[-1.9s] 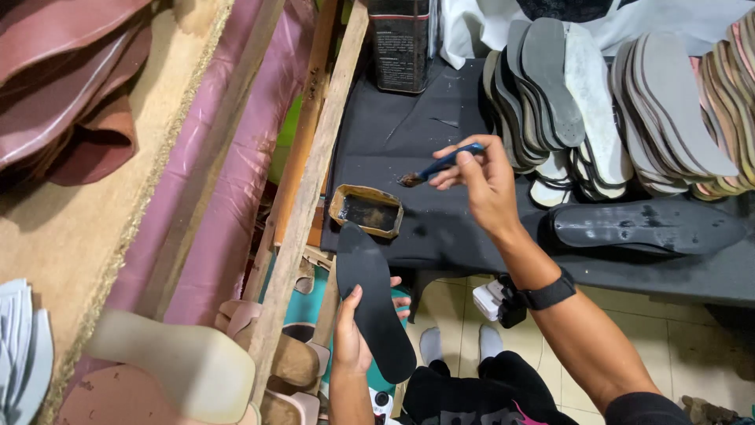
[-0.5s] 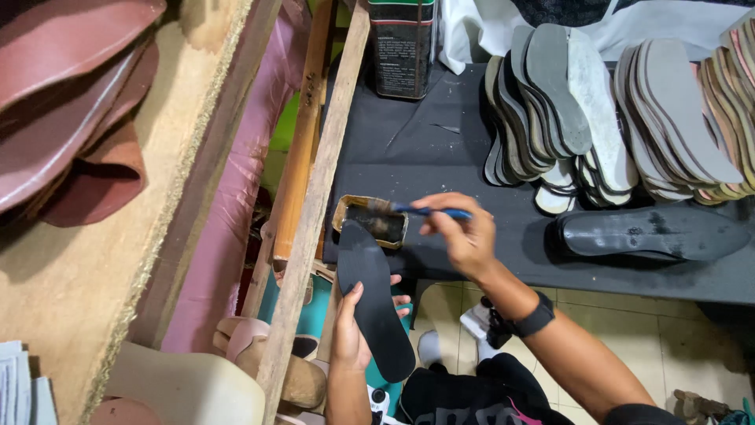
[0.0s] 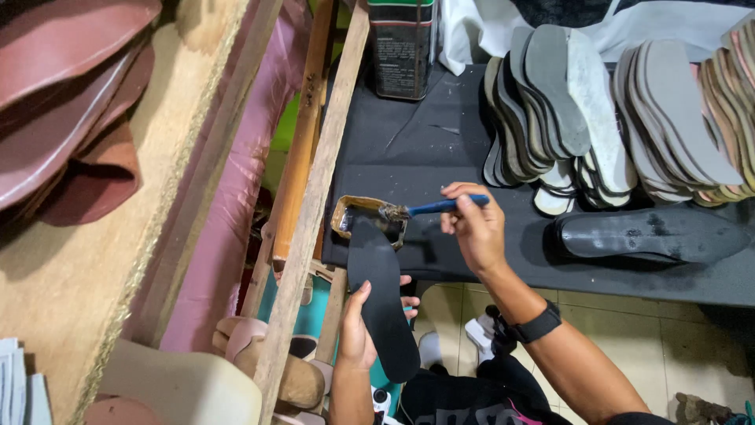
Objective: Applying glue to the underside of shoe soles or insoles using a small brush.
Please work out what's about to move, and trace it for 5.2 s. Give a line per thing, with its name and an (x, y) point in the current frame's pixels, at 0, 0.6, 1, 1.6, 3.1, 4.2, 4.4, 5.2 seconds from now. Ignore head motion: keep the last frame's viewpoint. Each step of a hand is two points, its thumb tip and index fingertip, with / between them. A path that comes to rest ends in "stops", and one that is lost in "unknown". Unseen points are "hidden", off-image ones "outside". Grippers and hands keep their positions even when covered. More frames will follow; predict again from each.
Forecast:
blue-handled glue brush: (433, 208) (503, 203) (551, 217) (736, 233) (750, 379) outside (730, 370) outside
black pointed insole: (381, 301) (431, 279) (474, 267) (599, 257) (641, 295) (634, 294) (624, 284) (604, 272)
left hand: (363, 283)/(394, 273) (392, 252)/(446, 247) (442, 235)/(489, 233) (571, 233)/(614, 239) (570, 255)/(655, 247) (619, 239)/(667, 250) (611, 233)/(655, 245) (592, 222)/(636, 229)
right hand: (459, 200)/(451, 196) (558, 191)/(538, 190) (564, 227)/(570, 211) (727, 250)/outside outside outside (743, 410)/(741, 391) outside

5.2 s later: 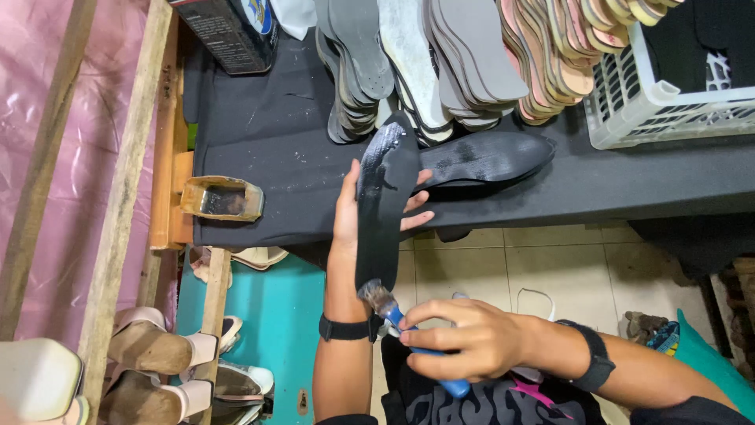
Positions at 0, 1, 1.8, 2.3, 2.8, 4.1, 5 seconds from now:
blue-handled glue brush: (410, 334) (415, 333) (402, 349) (461, 246) (429, 334) (459, 265) (470, 291)
black pointed insole: (383, 207) (363, 225) (371, 240) (394, 272) (391, 264) (404, 269) (415, 263)
left hand: (353, 161)/(411, 160) (327, 184)/(382, 173) (338, 201)/(394, 194) (366, 226)/(427, 225) (360, 224)/(413, 213) (378, 226)/(422, 220) (389, 219)/(428, 209)
right hand: (422, 363)/(417, 356) (422, 347)/(420, 341) (422, 385)/(405, 374) (460, 259)/(464, 249) (436, 348)/(429, 339) (469, 301)/(459, 281) (474, 305)/(470, 293)

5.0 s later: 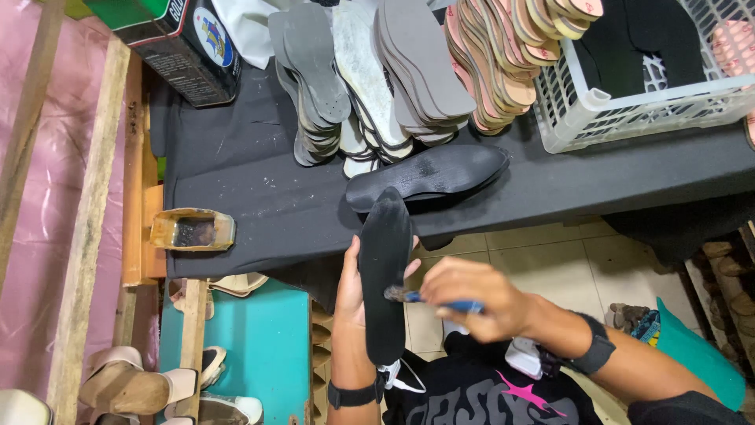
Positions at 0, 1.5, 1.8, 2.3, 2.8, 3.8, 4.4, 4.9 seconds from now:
blue-handled glue brush: (432, 300) (425, 294) (423, 272) (342, 312) (260, 283) (409, 174) (497, 89) (232, 196)
black pointed insole: (385, 276) (383, 264) (373, 275) (318, 267) (236, 285) (253, 276) (351, 235) (249, 317)
left hand: (354, 236)/(393, 222) (355, 223)/(393, 213) (346, 234)/(387, 225) (284, 226)/(323, 212) (202, 255)/(237, 233) (225, 241)/(268, 228) (322, 200)/(364, 190) (207, 293)/(236, 264)
right hand: (437, 313)/(431, 302) (432, 319)/(426, 308) (425, 290)/(426, 276) (352, 328)/(348, 320) (281, 287)/(280, 281) (430, 181)/(435, 169) (507, 93)/(506, 79) (237, 203)/(230, 190)

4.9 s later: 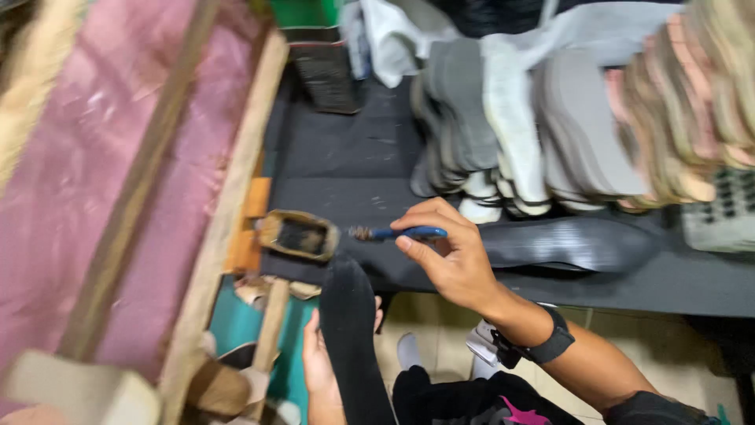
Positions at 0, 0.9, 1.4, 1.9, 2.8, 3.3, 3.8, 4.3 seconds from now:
blue-handled glue brush: (396, 233) (321, 250) (324, 238) stops
black pointed insole: (353, 345) (294, 345) (403, 305) (707, 314) outside outside outside outside
left hand: (315, 308)/(348, 285) (254, 308)/(289, 287) (376, 254)/(408, 249) (711, 253)/(753, 270) outside (700, 232)/(713, 238) (704, 226)/(720, 234) (726, 220)/(741, 225)
right hand: (401, 242)/(397, 227) (341, 294)/(305, 262) (451, 278)/(445, 256) outside outside outside outside outside

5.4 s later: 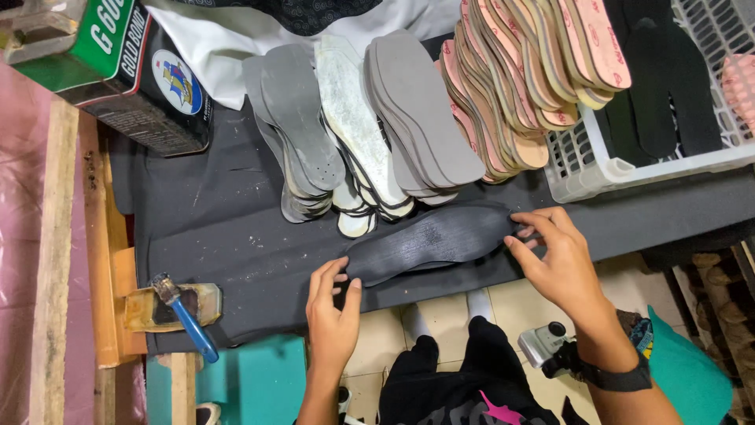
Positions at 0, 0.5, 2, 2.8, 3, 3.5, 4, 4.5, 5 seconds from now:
blue-handled glue brush: (185, 318) (185, 318) (185, 318) (188, 304) (181, 328) (178, 341) (188, 336) (214, 313) (201, 375)
black pointed insole: (429, 242) (429, 239) outside outside outside outside (201, 424) (203, 409) (254, 375)
left hand: (355, 281)/(345, 259) (368, 290)/(341, 260) outside/(184, 409) outside/(152, 409) outside/(148, 407) outside/(146, 408) outside/(157, 404) outside/(164, 392) (172, 375)/(231, 342)
right hand: (507, 242)/(511, 218) (501, 246)/(518, 211) (192, 366)/(180, 346) (170, 344)/(148, 343) (152, 359)/(138, 361) (151, 379)/(136, 376) (153, 369)/(143, 366) (187, 347)/(175, 339) (176, 419)/(145, 424)

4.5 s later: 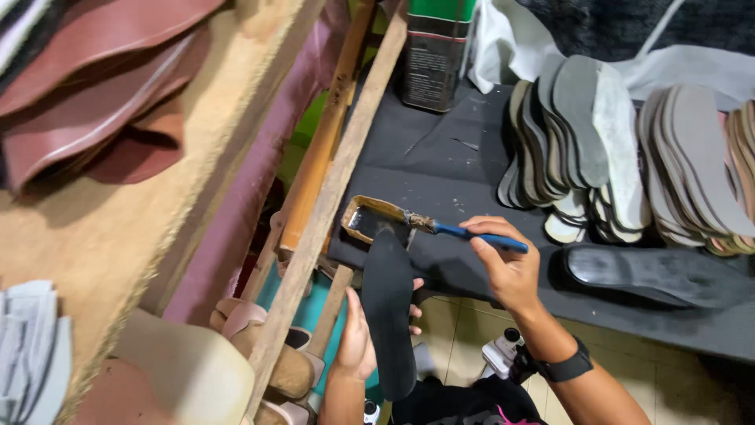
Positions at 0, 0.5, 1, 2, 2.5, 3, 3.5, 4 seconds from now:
blue-handled glue brush: (465, 233) (478, 271) (517, 296) (476, 348) (490, 347) (456, 421) (446, 412) (504, 374)
black pointed insole: (389, 313) (434, 309) (450, 318) (447, 311) (442, 303) (432, 289) (426, 279) (424, 274)
left hand: (348, 285)/(406, 275) (403, 267)/(450, 266) (385, 276)/(465, 273) (383, 253)/(479, 265) (421, 252)/(469, 253) (415, 238)/(461, 244) (404, 230)/(457, 237) (401, 230)/(452, 228)
right hand: (473, 243)/(470, 232) (488, 289)/(489, 276) (522, 319)/(528, 310) (498, 389)/(487, 361) (495, 375)/(498, 366) outside outside (509, 401)/(512, 388)

